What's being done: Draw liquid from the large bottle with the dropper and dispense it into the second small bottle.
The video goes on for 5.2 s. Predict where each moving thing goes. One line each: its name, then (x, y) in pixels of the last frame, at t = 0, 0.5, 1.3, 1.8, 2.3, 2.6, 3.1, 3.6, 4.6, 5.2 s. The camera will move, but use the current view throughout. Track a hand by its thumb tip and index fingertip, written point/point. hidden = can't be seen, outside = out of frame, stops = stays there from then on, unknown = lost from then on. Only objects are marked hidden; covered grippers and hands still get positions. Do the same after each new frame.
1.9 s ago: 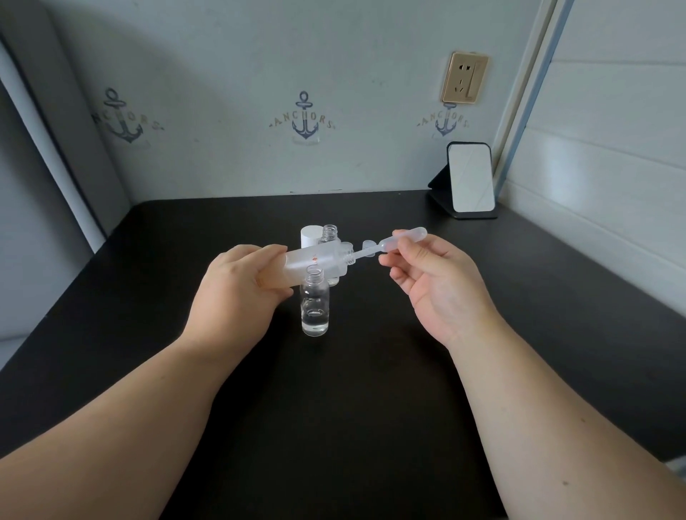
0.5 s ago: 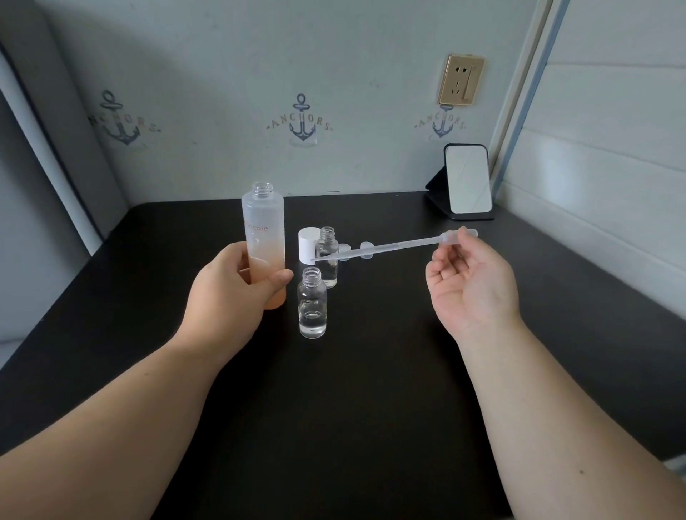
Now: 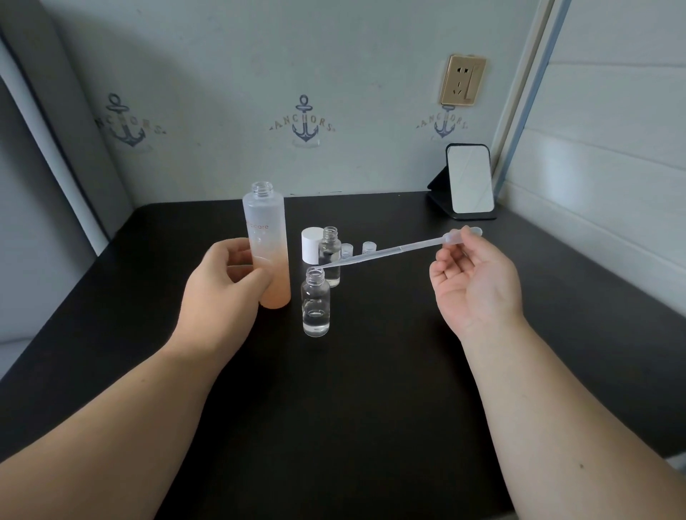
large frosted orange bottle: (268, 247) (268, 247) (268, 247) (268, 247) (268, 247) (268, 247) (268, 247) (268, 247) (268, 246) (283, 246)
translucent plastic dropper: (400, 249) (400, 249) (406, 250) (406, 248) (406, 248) (406, 249) (406, 250) (402, 245) (398, 243) (400, 224)
left hand: (266, 266)/(252, 240) (284, 298)/(301, 280) (322, 317)/(318, 297) (324, 317)/(318, 299) (323, 318)/(319, 295) (321, 318)/(318, 296) (325, 318)/(321, 298) (330, 321)/(320, 300) (271, 266)/(249, 231) (295, 275)/(284, 242)
right hand: (453, 231)/(447, 236) (452, 233)/(450, 236) (457, 230)/(453, 232) (456, 229)/(453, 231) (455, 231)/(455, 232) (455, 232)/(455, 232) (455, 232)/(455, 231) (453, 231)/(451, 231) (450, 230)/(445, 233) (458, 224)/(463, 229)

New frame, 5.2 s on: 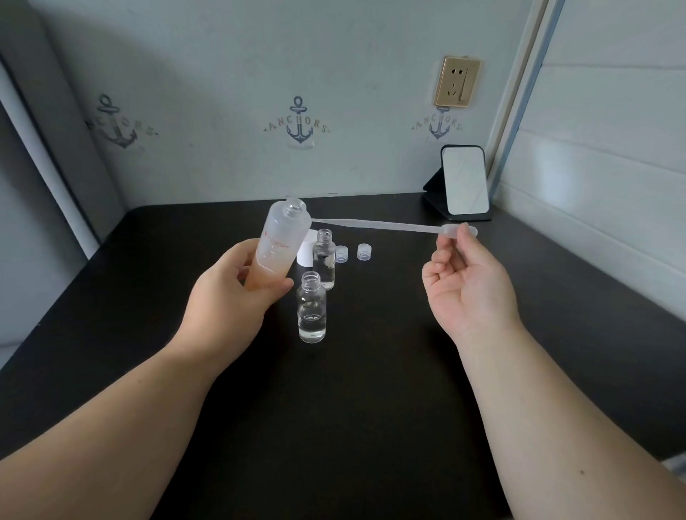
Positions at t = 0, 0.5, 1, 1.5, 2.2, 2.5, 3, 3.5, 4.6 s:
large frosted orange bottle: (277, 249) (281, 251) (285, 259) (300, 270) (302, 272) (302, 272) (293, 269) (273, 248) (258, 248)
translucent plastic dropper: (394, 226) (401, 224) (402, 235) (356, 256) (348, 263) (349, 262) (383, 245) (402, 232) (394, 253)
left hand: (289, 278)/(277, 245) (288, 281)/(283, 245) (271, 287)/(269, 247) (283, 293)/(283, 256) (285, 290)/(286, 252) (283, 292)/(284, 251) (276, 292)/(272, 251) (274, 274)/(265, 243) (236, 262)/(233, 247)
right hand: (453, 226)/(457, 231) (455, 225)/(455, 231) (451, 229)/(449, 230) (392, 251)/(390, 246) (378, 252)/(372, 249) (384, 252)/(374, 247) (429, 230)/(423, 232) (456, 232)/(455, 235) (447, 233)/(443, 238)

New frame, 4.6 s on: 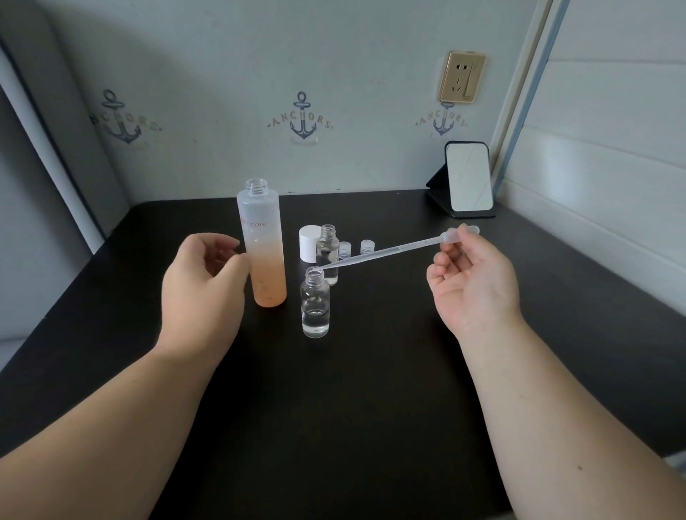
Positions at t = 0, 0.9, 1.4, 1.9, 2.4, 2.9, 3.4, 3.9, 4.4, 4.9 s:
large frosted orange bottle: (263, 244) (263, 244) (263, 244) (263, 244) (263, 244) (263, 244) (263, 244) (263, 244) (264, 244) (280, 245)
translucent plastic dropper: (398, 249) (402, 249) (403, 249) (403, 248) (403, 249) (403, 249) (401, 243) (399, 240) (397, 237) (402, 221)
left hand: (240, 257)/(237, 242) (327, 321)/(322, 295) (322, 321)/(323, 291) (321, 319)/(322, 292) (322, 321)/(323, 291) (323, 321)/(324, 288) (331, 326)/(322, 298) (244, 262)/(247, 247) (285, 263)/(263, 239) (291, 271)/(284, 237)

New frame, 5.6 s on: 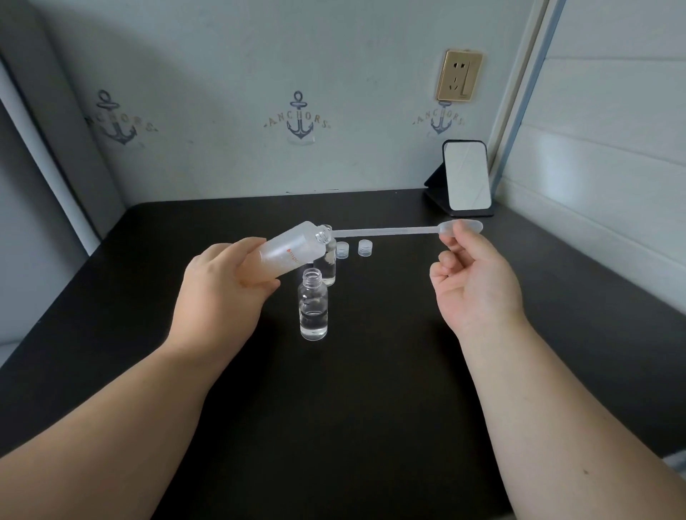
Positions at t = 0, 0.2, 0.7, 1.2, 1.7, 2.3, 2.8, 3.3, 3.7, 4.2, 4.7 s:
large frosted orange bottle: (283, 254) (293, 262) (302, 268) (300, 268) (294, 266) (273, 246) (261, 244) stops
translucent plastic dropper: (401, 231) (382, 240) (347, 261) (347, 259) (365, 248) (399, 226) (396, 237) (395, 251) (397, 251) stops
left hand: (270, 281)/(265, 242) (276, 286)/(273, 247) (285, 288)/(285, 253) (284, 287)/(280, 248) (279, 286)/(274, 248) (274, 271)/(266, 238) (281, 264)/(262, 250) (278, 263)/(254, 243) (242, 271)/(255, 261) (314, 317)/(316, 293) (318, 316)/(317, 291)
right hand: (448, 228)/(449, 228) (426, 232)/(427, 230) (374, 255)/(373, 252) (377, 249)/(372, 250) (407, 233)/(400, 234) (453, 228)/(454, 232) (452, 231)/(447, 237) (450, 232)/(445, 239) (451, 230)/(445, 238) (451, 232)/(447, 237) (453, 231)/(451, 236)

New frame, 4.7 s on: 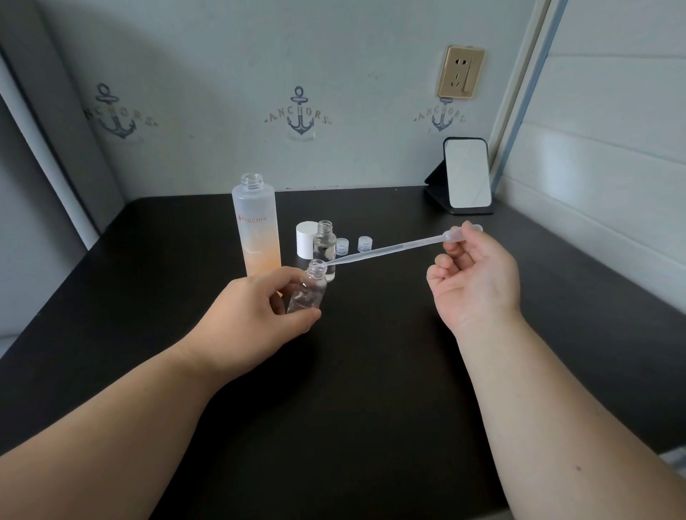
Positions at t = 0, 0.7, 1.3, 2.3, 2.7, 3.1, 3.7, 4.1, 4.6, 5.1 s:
large frosted orange bottle: (258, 239) (258, 239) (258, 239) (258, 239) (258, 239) (258, 239) (266, 241) (274, 240) (278, 246) (295, 263)
translucent plastic dropper: (402, 247) (402, 245) (401, 245) (397, 240) (393, 239) (388, 236) (384, 218) (392, 213) (402, 223) (361, 248)
left hand: (317, 311)/(317, 286) (317, 311)/(314, 289) (315, 312)/(313, 286) (324, 315)/(312, 295) (298, 290)/(306, 278) (258, 255)/(239, 227) (284, 262)/(266, 232) (288, 268)/(280, 227) (268, 272)/(273, 233) (268, 279)/(282, 244)
right hand: (453, 228)/(451, 232) (452, 227)/(454, 231) (447, 228)/(451, 230) (452, 226)/(454, 230) (449, 224)/(444, 232) (443, 227)/(442, 229) (446, 217)/(438, 220) (449, 216)/(442, 219) (456, 223)/(455, 223) (397, 242)/(396, 236)

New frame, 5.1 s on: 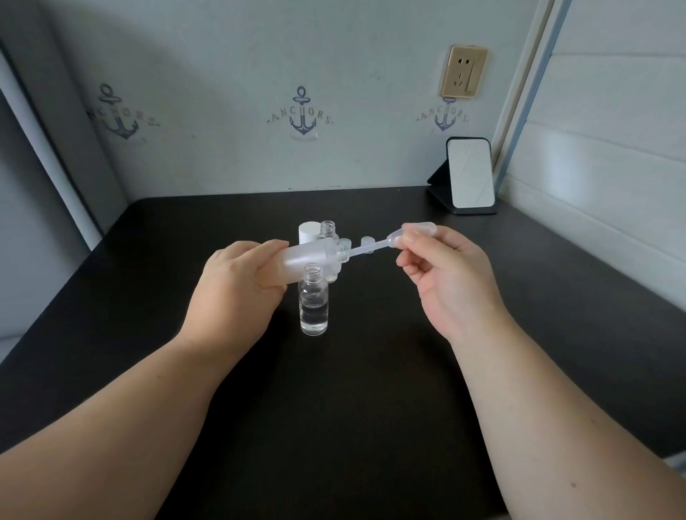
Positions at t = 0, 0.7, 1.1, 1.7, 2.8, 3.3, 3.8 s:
large frosted orange bottle: (298, 264) (299, 264) (299, 264) (286, 250) (260, 239) stops
translucent plastic dropper: (364, 249) (345, 256) (354, 252) (404, 229) (398, 246) stops
left hand: (271, 280)/(285, 245) (276, 277)/(288, 243) (276, 278)/(286, 243) (271, 276)/(272, 234) (285, 256)/(256, 228) (248, 265)/(262, 256) (313, 314)/(320, 290)
right hand: (400, 243)/(400, 237) (377, 253)/(370, 249) (395, 237)/(387, 238) (458, 223)/(451, 225) (452, 225)/(445, 231) (447, 228)/(445, 231) (446, 231)/(447, 232)

